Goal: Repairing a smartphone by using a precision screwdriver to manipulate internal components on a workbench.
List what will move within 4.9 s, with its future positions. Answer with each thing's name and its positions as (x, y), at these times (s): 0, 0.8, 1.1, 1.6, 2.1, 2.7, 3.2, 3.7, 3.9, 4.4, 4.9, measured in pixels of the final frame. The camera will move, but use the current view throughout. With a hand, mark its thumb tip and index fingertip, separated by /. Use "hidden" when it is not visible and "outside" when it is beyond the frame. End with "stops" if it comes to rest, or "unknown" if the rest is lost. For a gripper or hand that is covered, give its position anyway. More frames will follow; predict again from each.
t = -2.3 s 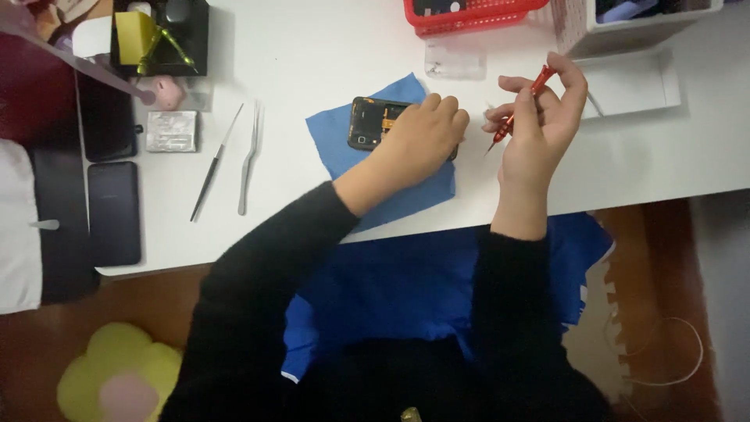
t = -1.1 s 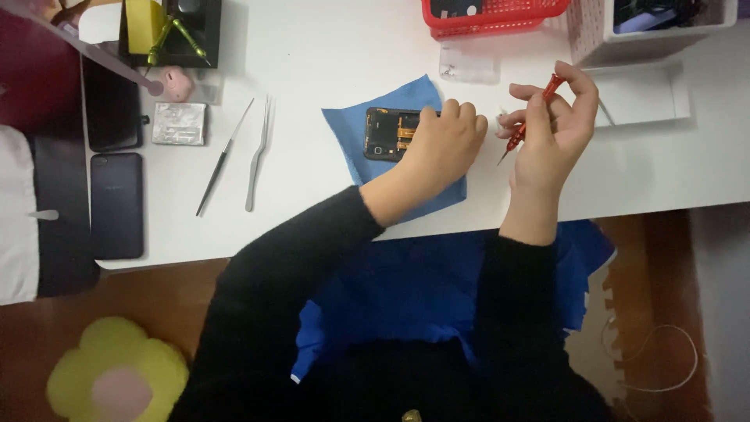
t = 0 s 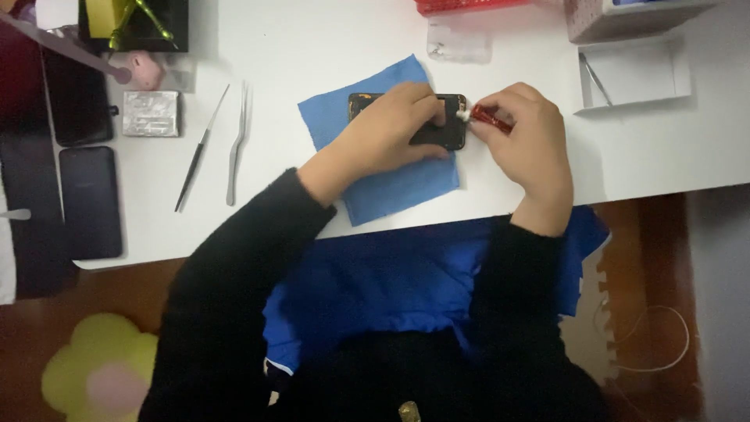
small silver tool with white tip: (469, 116) (458, 119) (460, 115) (455, 125) (455, 126) (456, 124) (456, 121) (452, 132) (457, 123) (456, 124) (459, 117)
right hand: (475, 127)/(473, 111) (466, 124)/(470, 114) (473, 118)/(474, 111) (466, 118)/(466, 115) (463, 117)/(466, 118) (465, 115)/(465, 117) (464, 122)/(469, 109) (461, 136)/(461, 115) (466, 124)/(467, 110) stops

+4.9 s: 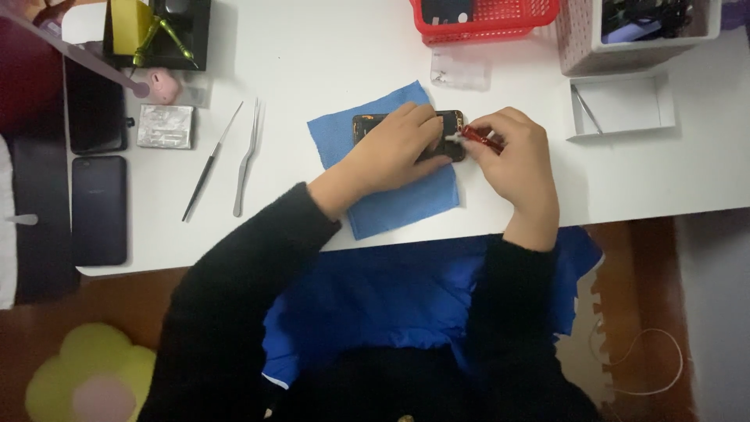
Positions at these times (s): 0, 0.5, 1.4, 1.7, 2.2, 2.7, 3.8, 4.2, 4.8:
red precision screwdriver: (487, 141) (483, 146) (485, 139) (485, 137) (489, 135) (512, 114) (482, 123) (482, 123) (478, 118)
small silver tool with white tip: (458, 138) (453, 145) (459, 136) (460, 134) (463, 134) (477, 122) stops
right hand: (469, 143)/(469, 127) (464, 149)/(461, 133) (470, 140)/(467, 126) (470, 139)/(470, 126) (469, 135)/(474, 133) (496, 110)/(490, 105) (475, 117)/(505, 87) (476, 108)/(496, 93) (487, 107)/(501, 78)

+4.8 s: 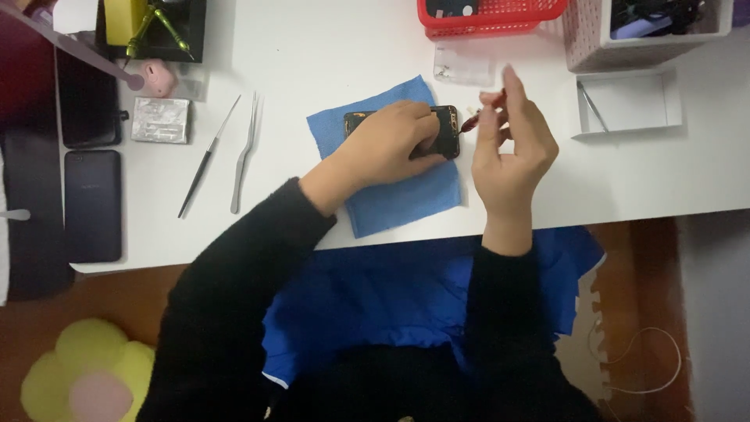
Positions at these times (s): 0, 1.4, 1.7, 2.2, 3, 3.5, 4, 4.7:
red precision screwdriver: (483, 115) (480, 110) (484, 111) (536, 109) (480, 134) (484, 135) (495, 128) (486, 137)
small silver tool with white tip: (481, 119) (481, 119) (481, 119) (481, 119) (456, 129) (458, 128) (468, 123) (463, 132)
left hand: (442, 161)/(418, 150) (441, 159)/(422, 145) (442, 159)/(422, 147) (443, 159)/(422, 148) (439, 157)/(429, 146) (436, 156)/(429, 145) (442, 151)/(430, 138) (463, 135)/(448, 134)
right hand: (492, 104)/(507, 74) (459, 120)/(490, 75) (479, 114)/(497, 75) (514, 110)/(557, 72) (463, 135)/(465, 125) (467, 132)/(466, 123) (478, 122)/(473, 120) (460, 128)/(459, 133)

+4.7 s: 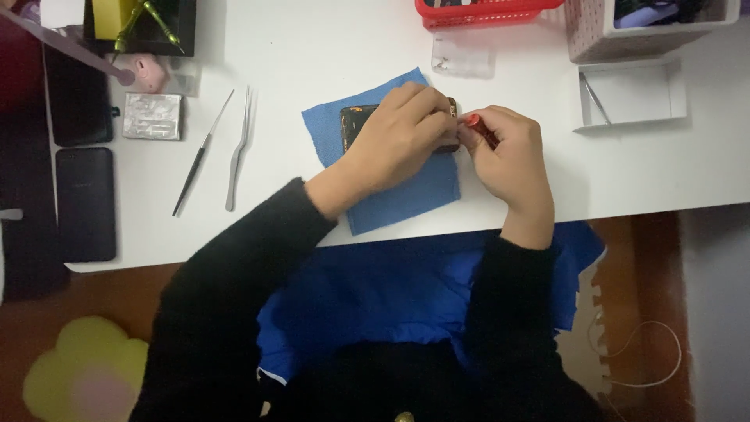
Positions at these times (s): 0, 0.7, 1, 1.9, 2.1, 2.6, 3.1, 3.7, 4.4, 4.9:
red precision screwdriver: (485, 131) (523, 115) (553, 104) (490, 121) (489, 121) (485, 128) (481, 123) (486, 123) (477, 119) (480, 116)
small silver tool with white tip: (462, 127) (501, 107) (494, 118) stops
left hand: (461, 129)/(445, 129) (411, 45)/(438, 37) (430, 164)/(434, 96) (427, 161)/(433, 98) (428, 161)/(433, 99) stops
right hand: (458, 123)/(458, 128) (509, 108)/(511, 104) (541, 84)/(543, 89) (483, 107)/(485, 109) (482, 110)/(486, 101) (472, 113)/(490, 92) (466, 109)/(488, 85) (480, 110)/(497, 88) (488, 109)/(485, 76) (492, 105)/(489, 75)

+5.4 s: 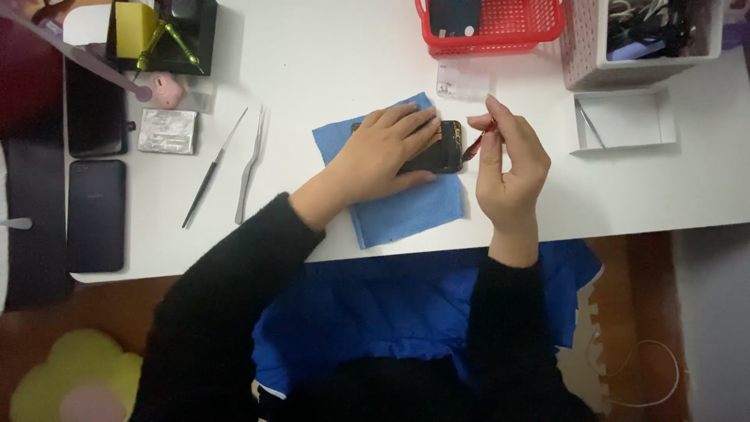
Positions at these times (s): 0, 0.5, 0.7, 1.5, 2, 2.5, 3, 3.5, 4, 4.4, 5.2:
right hand: (491, 130)/(488, 100) (474, 133)/(478, 103) (471, 134)/(477, 110) (467, 134)/(476, 106) (474, 133)/(475, 110) (472, 134)/(478, 110) (471, 132)/(483, 106) (483, 129)/(487, 102) (476, 130)/(493, 94) (482, 129)/(493, 95) (473, 128)/(496, 95)

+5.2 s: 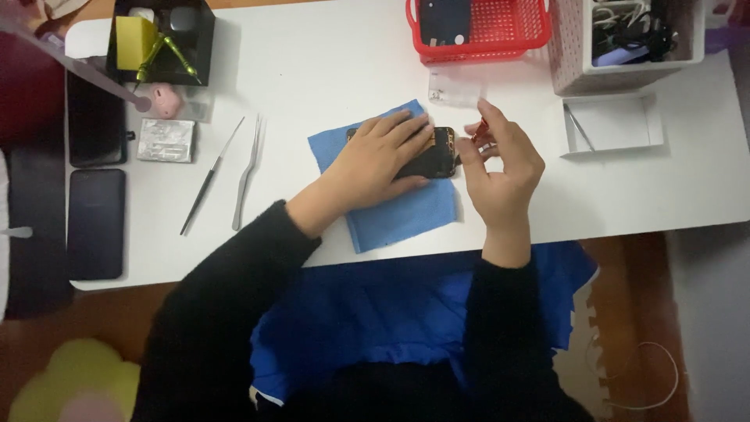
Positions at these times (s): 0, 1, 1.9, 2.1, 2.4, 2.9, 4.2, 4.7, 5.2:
red precision screwdriver: (476, 138) (523, 132) (523, 133) (521, 133) (523, 135) (516, 136) (479, 141) (468, 151) (469, 146)
left hand: (426, 182)/(431, 131) (449, 170)/(446, 162) (453, 158)/(447, 158) (455, 156)/(447, 155) (420, 135)/(429, 135) (429, 83)/(426, 83) (432, 186)/(435, 135) stops
right hand: (464, 133)/(485, 101) (539, 123)/(572, 95) (538, 122)/(571, 92) (538, 122)/(571, 92) (538, 124)/(572, 93) (526, 123)/(552, 89) (478, 135)/(493, 107) (463, 142)/(471, 119) (453, 145)/(463, 128)

